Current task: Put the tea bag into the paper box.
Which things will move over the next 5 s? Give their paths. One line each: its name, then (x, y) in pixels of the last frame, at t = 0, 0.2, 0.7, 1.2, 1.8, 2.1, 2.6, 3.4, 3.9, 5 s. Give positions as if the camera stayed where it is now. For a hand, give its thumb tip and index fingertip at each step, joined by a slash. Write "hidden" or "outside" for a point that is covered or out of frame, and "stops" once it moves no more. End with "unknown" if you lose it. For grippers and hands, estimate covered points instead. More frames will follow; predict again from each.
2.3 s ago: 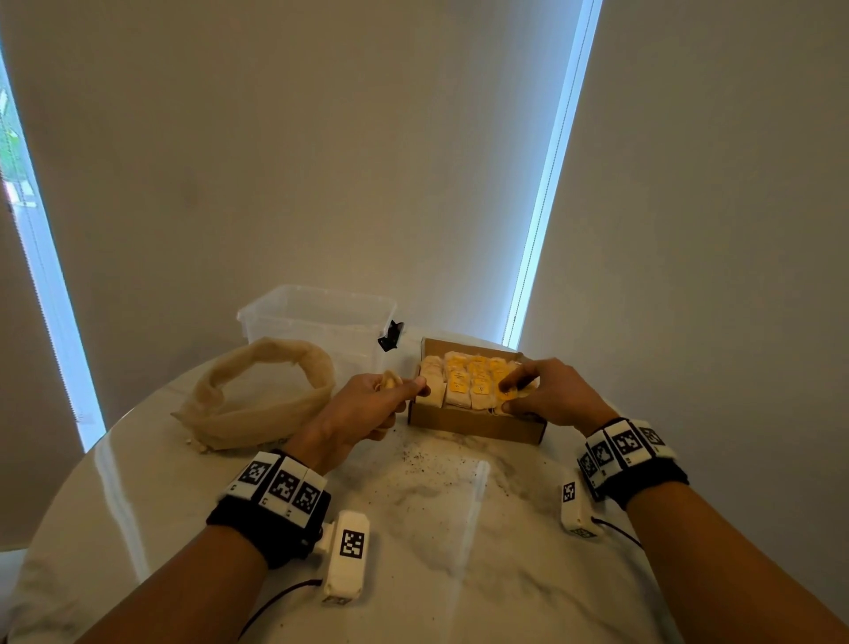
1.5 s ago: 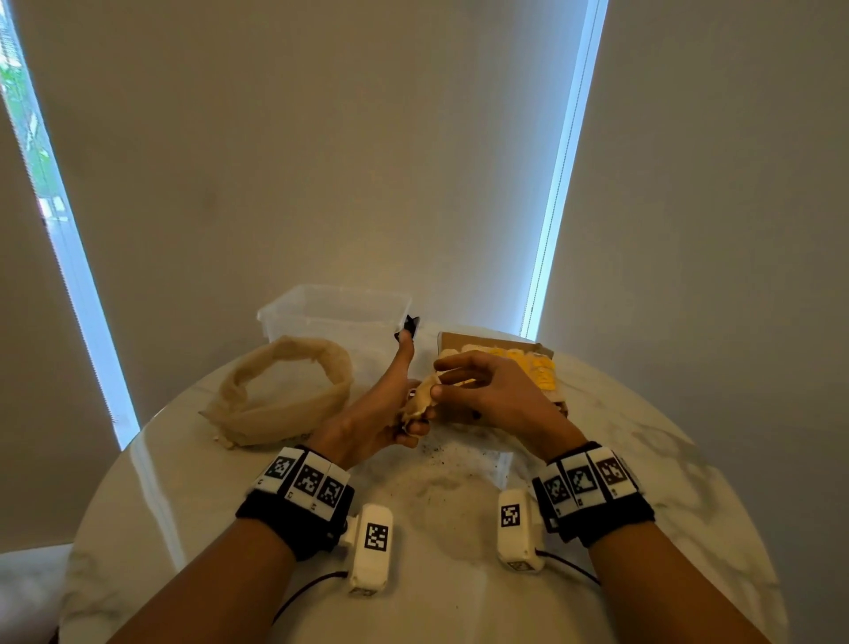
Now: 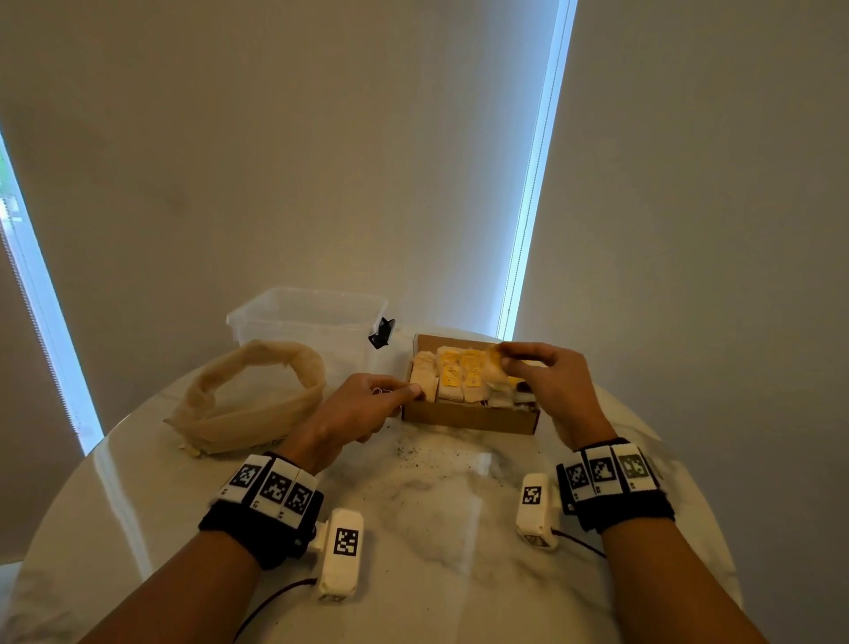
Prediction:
tea bag with yellow tag: (496, 370) (523, 380) (522, 387) (521, 389) hidden hidden hidden hidden hidden hidden
tea bag with yellow tag: hidden hidden hidden (388, 395) (402, 403) (420, 386) (430, 379) (419, 378) (419, 383) (416, 385)
left hand: (414, 383)/(418, 391) (414, 381)/(420, 391) (410, 381)/(418, 391) (389, 338)/(413, 382) (388, 337)/(431, 372) (422, 361)/(426, 375) (413, 361)/(416, 373) (409, 373)/(404, 371) (393, 360)/(388, 363) (391, 360)/(387, 363)
right hand: (506, 359)/(500, 345) (535, 370)/(531, 354) (528, 390)/(523, 371) (540, 355)/(543, 335) (409, 410)/(416, 378) (427, 402)/(428, 378) (440, 379)/(444, 359) (425, 376)/(420, 361) (423, 382)/(411, 378) (418, 394)/(418, 378)

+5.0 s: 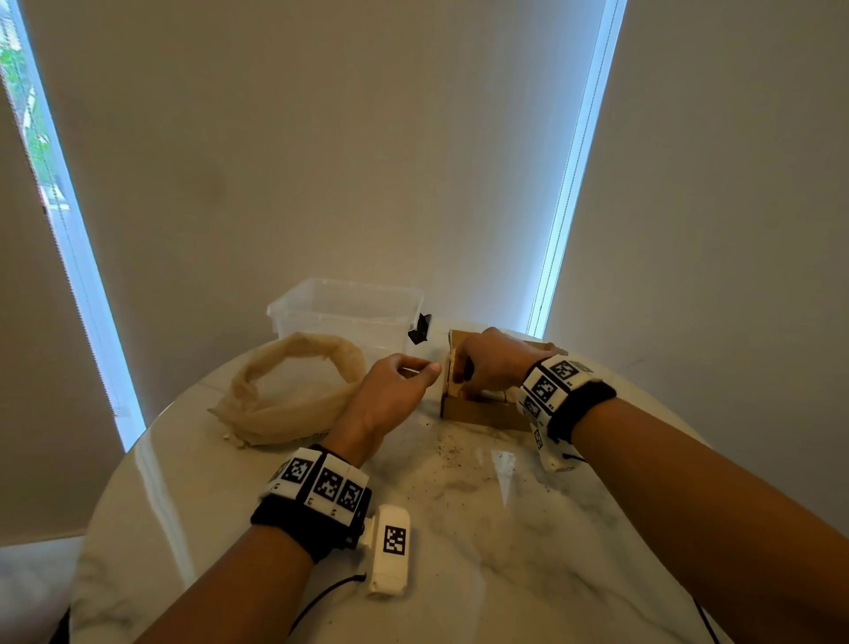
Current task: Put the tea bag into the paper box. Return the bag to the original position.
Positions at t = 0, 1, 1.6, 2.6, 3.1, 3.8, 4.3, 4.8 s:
tea bag with yellow tag: hidden (452, 365) (461, 364) (468, 377) (462, 376) (556, 376) (492, 385) (494, 378)
left hand: (436, 357)/(430, 360) (432, 339)/(451, 353) (438, 351)/(440, 340) (453, 360)/(449, 337) (454, 359)/(447, 337) (439, 350)/(442, 339) (438, 349)/(440, 339) (433, 328)/(434, 319)
right hand: (458, 392)/(458, 375) (462, 359)/(467, 347) (476, 368)/(473, 353) (471, 361)/(471, 344) (467, 368)/(465, 355) (553, 368)/(548, 353) (489, 388)/(488, 370) (502, 369)/(496, 364)

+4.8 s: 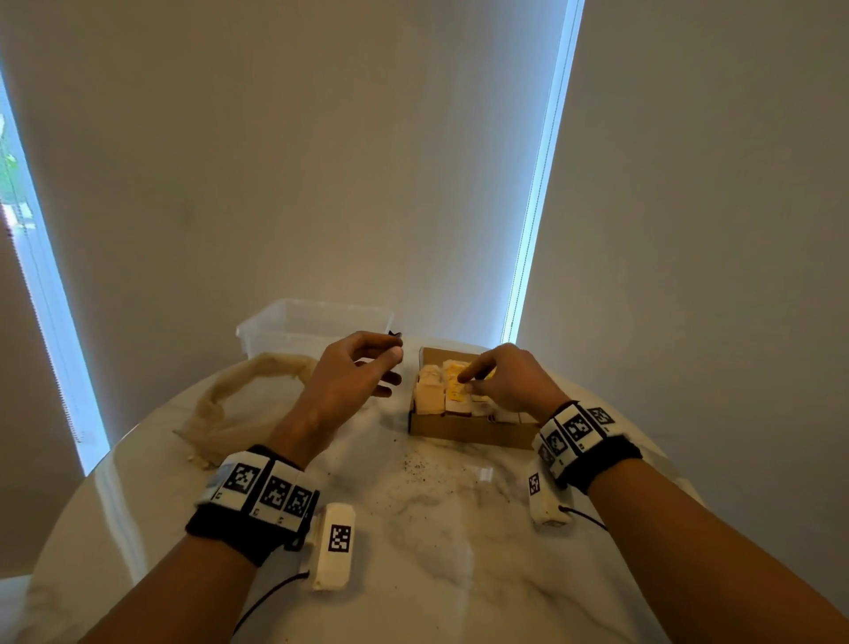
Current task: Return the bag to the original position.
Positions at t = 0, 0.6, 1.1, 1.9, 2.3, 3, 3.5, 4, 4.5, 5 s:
translucent beige plastic bag: (248, 409) (268, 412) (277, 390) (302, 393) (348, 417) (330, 422) (310, 415) (331, 404) (320, 396) (309, 388)
left hand: (396, 346)/(397, 338) (215, 443)/(195, 422) (229, 382)/(207, 394) (214, 396)/(224, 385) (300, 394)/(299, 391) (300, 395)/(313, 388) (227, 370)/(240, 363) (273, 372)/(275, 359) (261, 343)/(270, 335) (207, 343)/(227, 331)
right hand: (467, 385)/(461, 380) (303, 389)/(330, 396) (332, 390)/(327, 373) (372, 406)/(373, 385) (374, 401)/(377, 397) (370, 407)/(363, 398) (374, 404)/(377, 409) (398, 389)/(403, 387) (373, 403)/(370, 382) (359, 387)/(343, 383)

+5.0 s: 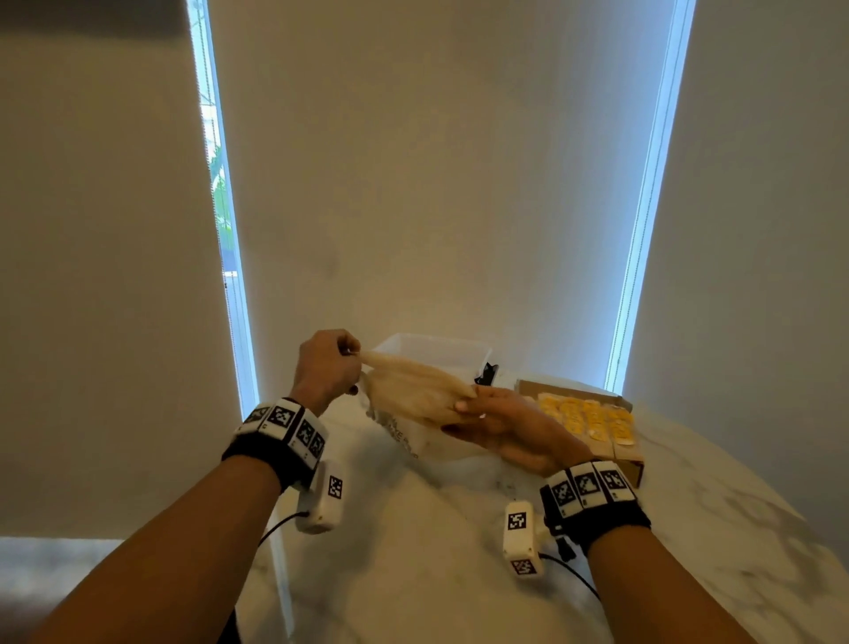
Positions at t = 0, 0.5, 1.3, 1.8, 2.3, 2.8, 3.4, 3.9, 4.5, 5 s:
translucent beige plastic bag: (418, 404) (426, 414) (400, 400) (414, 398) (421, 395) (412, 413) (403, 383) (436, 372) (420, 379) (415, 409)
left hand: (347, 366)/(361, 357) (384, 383)/(390, 375) (372, 367)/(384, 375) (354, 345)/(381, 358) (401, 341)/(381, 365) (426, 324)/(397, 337) (410, 289)/(388, 311) (399, 330)/(399, 367) (373, 372)/(385, 362) (340, 385)/(365, 390)
right hand: (456, 407)/(444, 403) (475, 395)/(475, 409) (454, 407)/(457, 403) (487, 361)/(493, 352) (489, 323)/(485, 325) (422, 374)/(442, 362) (451, 344)/(452, 386) (485, 322)/(469, 328) (475, 380)/(463, 384) (471, 411)/(459, 409)

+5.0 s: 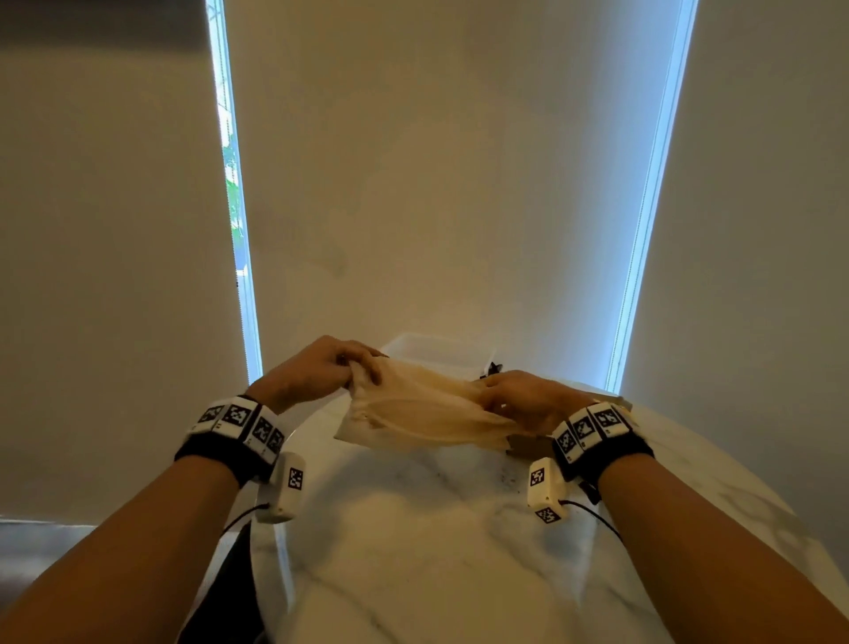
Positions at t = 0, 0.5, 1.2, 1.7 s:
translucent beige plastic bag: (424, 405) (416, 406) (420, 412) (419, 378)
left hand: (354, 381)/(379, 386) (420, 394)/(417, 381) (376, 394)/(401, 401) (422, 329)/(444, 377)
right hand: (477, 407)/(466, 406) (457, 336)/(466, 321) (469, 357)/(435, 396) (417, 376)/(427, 367)

